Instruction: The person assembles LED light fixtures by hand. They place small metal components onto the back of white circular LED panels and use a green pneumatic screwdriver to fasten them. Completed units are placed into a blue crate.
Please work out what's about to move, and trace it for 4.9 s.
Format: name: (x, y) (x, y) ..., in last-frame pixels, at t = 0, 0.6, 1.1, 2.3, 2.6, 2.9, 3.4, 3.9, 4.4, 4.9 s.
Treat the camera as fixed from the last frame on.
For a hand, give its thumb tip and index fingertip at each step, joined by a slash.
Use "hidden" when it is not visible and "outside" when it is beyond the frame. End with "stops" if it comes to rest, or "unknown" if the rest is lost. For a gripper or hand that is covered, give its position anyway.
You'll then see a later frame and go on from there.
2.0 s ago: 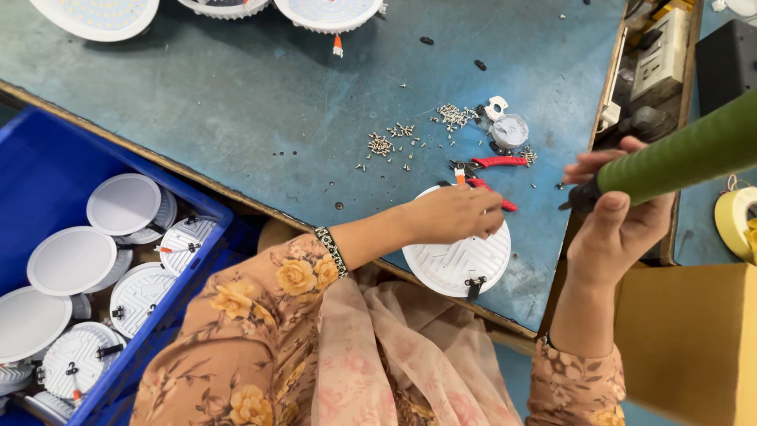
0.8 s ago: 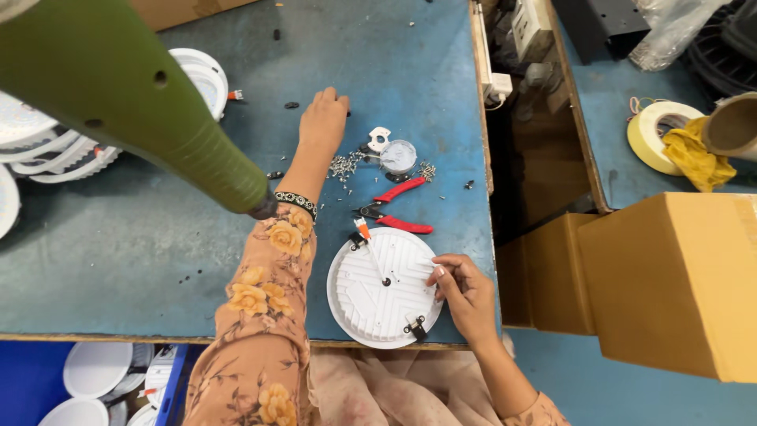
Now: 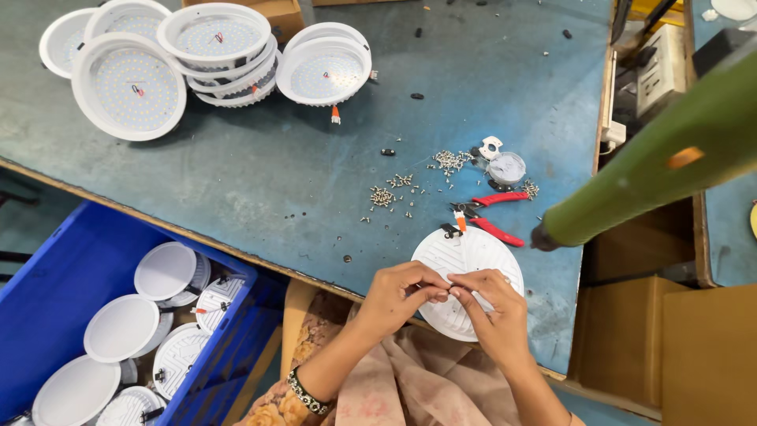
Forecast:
small black cable clamp: (450, 288) (457, 249) (455, 237) (427, 255) (420, 252) (425, 247) (433, 244) (444, 241) (445, 245) (441, 246)
left hand: (441, 290)/(445, 284) (412, 204)/(408, 201) (442, 245)/(445, 239) (431, 255)/(430, 245) (431, 258)/(428, 252) (432, 255)/(430, 254) (407, 198)/(407, 187) (421, 206)/(421, 199) (439, 245)/(441, 238) (436, 252)/(435, 243)
right hand: (455, 292)/(454, 276) (471, 254)/(468, 245) (468, 248)/(468, 241) (450, 259)/(450, 250) (446, 263)/(443, 255) (447, 265)/(445, 252) (455, 249)/(450, 242) (453, 250)/(453, 248) (453, 253)/(452, 252) (448, 258)/(449, 252)

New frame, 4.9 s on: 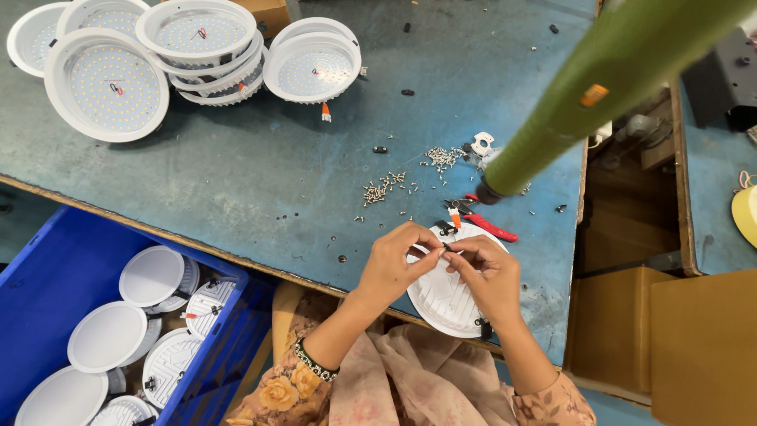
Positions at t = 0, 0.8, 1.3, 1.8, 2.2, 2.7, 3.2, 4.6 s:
white round LED panel: (458, 280) (458, 280) (458, 280) (462, 277) (455, 283) (448, 287) (443, 288) (441, 290)
small black cable clamp: (447, 247) (446, 248) (440, 256) (435, 220) (432, 234) (399, 259) (421, 262) (413, 262)
left hand: (438, 251)/(436, 242) (438, 252)/(436, 245) (432, 257)/(433, 249) (426, 222)/(424, 218) (423, 235)/(421, 231) (392, 257)/(392, 254) (410, 265)/(406, 258) (404, 264)/(400, 259)
right hand: (449, 256)/(450, 250) (449, 257)/(450, 248) (448, 263)/(443, 256) (479, 312)/(501, 277) (495, 323)/(495, 303) (441, 269)/(446, 261) (454, 278)/(459, 272) (458, 296)/(449, 285)

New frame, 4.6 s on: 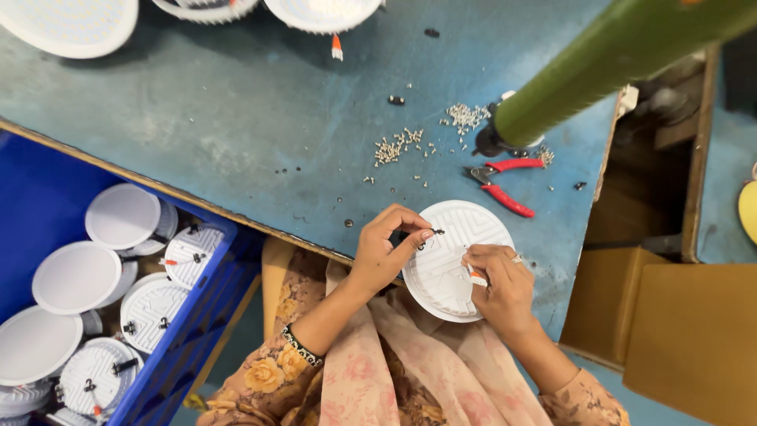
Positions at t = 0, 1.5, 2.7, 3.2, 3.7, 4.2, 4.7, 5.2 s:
green pneumatic screwdriver: (597, 65) (597, 65) (597, 65) (746, 80) outside (736, 184) (661, 221) (635, 224)
white round LED panel: (458, 260) (460, 260) (473, 263) (480, 263) (476, 258) (476, 254) (474, 253) (469, 255)
small black cable clamp: (438, 232) (441, 240) (483, 252) (488, 253) (490, 247) (488, 242) stops
left hand: (428, 234)/(423, 227) (432, 242)/(427, 234) (474, 249)/(477, 241) (477, 256)/(484, 252) (485, 253)/(493, 248) (480, 244)/(490, 239) (479, 245)/(483, 238) (476, 248)/(479, 241)
right hand: (478, 269)/(472, 258) (474, 268)/(473, 261) (531, 216)/(548, 195) outside outside outside/(665, 172) (703, 258)/(618, 206) (702, 266)/(611, 210)

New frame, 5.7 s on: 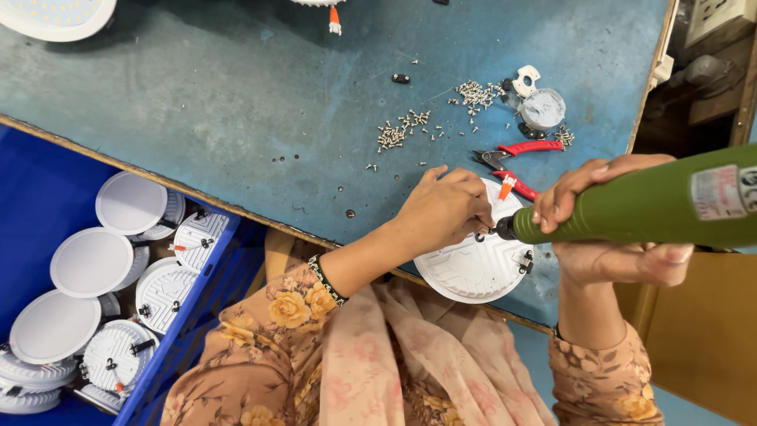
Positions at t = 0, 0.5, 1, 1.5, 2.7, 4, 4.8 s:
green pneumatic screwdriver: (645, 204) (658, 226) (639, 228) (622, 236) (609, 231) (692, 254) (672, 223)
white round LED panel: (473, 240) (470, 245) (469, 248) (466, 247) (464, 255) stops
small black cable clamp: (488, 230) (483, 231) (484, 234) stops
left hand: (481, 232)/(483, 227) (474, 251)/(486, 225) (475, 253)/(482, 226) (475, 253)/(475, 232) (476, 256)/(486, 207) (473, 256)/(482, 226) (474, 260)/(478, 235)
right hand: (697, 256)/(605, 179) (742, 292)/(637, 200) (754, 306)/(642, 204) (747, 323)/(637, 206) (685, 294)/(588, 197) (709, 315)/(633, 220) (747, 291)/(610, 211)

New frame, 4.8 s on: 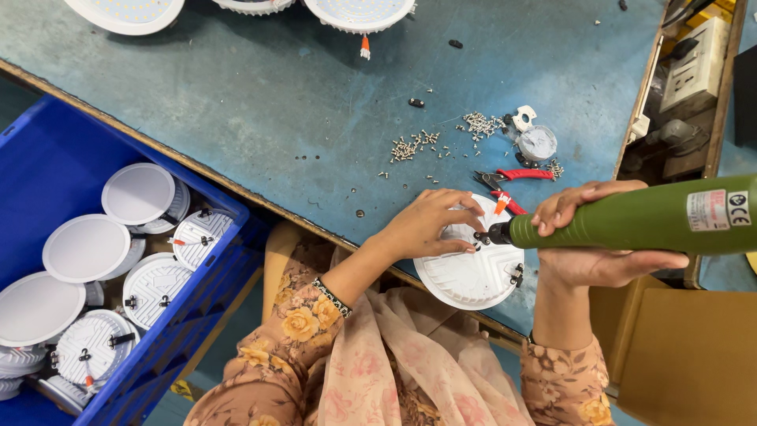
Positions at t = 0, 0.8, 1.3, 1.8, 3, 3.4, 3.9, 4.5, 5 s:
green pneumatic screwdriver: (639, 220) (628, 213) (625, 206) (626, 208) (641, 219) (639, 234) (635, 227) (640, 216) (674, 241)
small black cable clamp: (481, 238) (481, 238) (481, 238) (481, 238) (481, 238) (481, 238) (481, 238) (475, 234) (451, 127)
left hand: (472, 255)/(477, 234) (471, 256)/(476, 231) (472, 255)/(474, 232) (472, 253)/(475, 230) (471, 253)/(475, 231) (472, 254)/(476, 232) (472, 254)/(475, 231) (472, 243)/(472, 234) (446, 132)/(444, 125)
right hand: (692, 270)/(591, 212) (655, 262)/(563, 202) (651, 250)/(567, 196) (674, 259)/(572, 197) (684, 266)/(595, 210) (704, 286)/(593, 214) (690, 280)/(595, 209) (704, 264)/(614, 212) (716, 293)/(635, 233)

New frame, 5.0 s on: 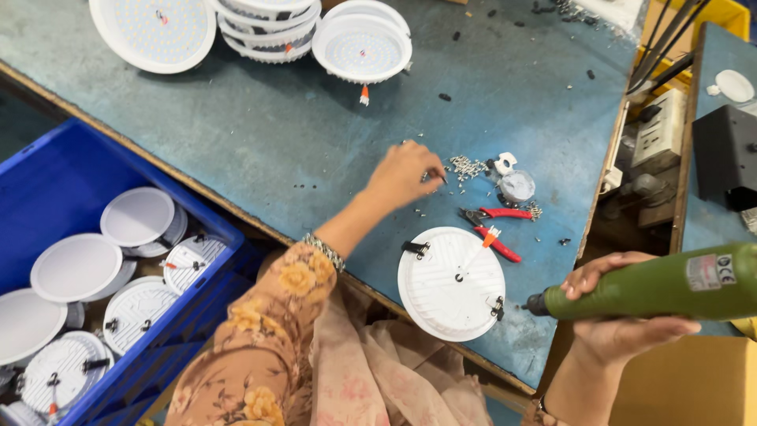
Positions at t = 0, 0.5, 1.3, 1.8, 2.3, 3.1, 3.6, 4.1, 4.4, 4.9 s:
green pneumatic screwdriver: (651, 288) (650, 295) (644, 293) (657, 292) (674, 286) (688, 274) (682, 272) (676, 269) (658, 218) (554, 151)
white round LED panel: (451, 284) (451, 284) (451, 284) (451, 284) (451, 284) (451, 284) (451, 284) (469, 277) (473, 282) (477, 289)
small black cable clamp: (444, 179) (444, 161) (443, 134) stops
small black cable clamp: (445, 97) (451, 94) hidden hidden hidden (515, 275) (518, 273) (511, 276) (507, 276) (490, 263)
left hand: (439, 183)/(438, 176) (445, 105)/(451, 92) (406, 164)/(415, 167) (410, 196)/(408, 190) (410, 192)/(411, 189) (491, 266)/(495, 261) (490, 267)/(490, 262) (489, 269)/(486, 267) (488, 277)/(491, 269) (483, 277)/(490, 270)
right hand: (692, 337)/(615, 280) (685, 339)/(608, 278) (683, 343)/(597, 277) (697, 349)/(607, 277) (717, 339)/(620, 271) (730, 329)/(623, 264) (718, 326)/(618, 262) (718, 325)/(615, 261) (698, 268)/(605, 206) (587, 181)/(529, 149)

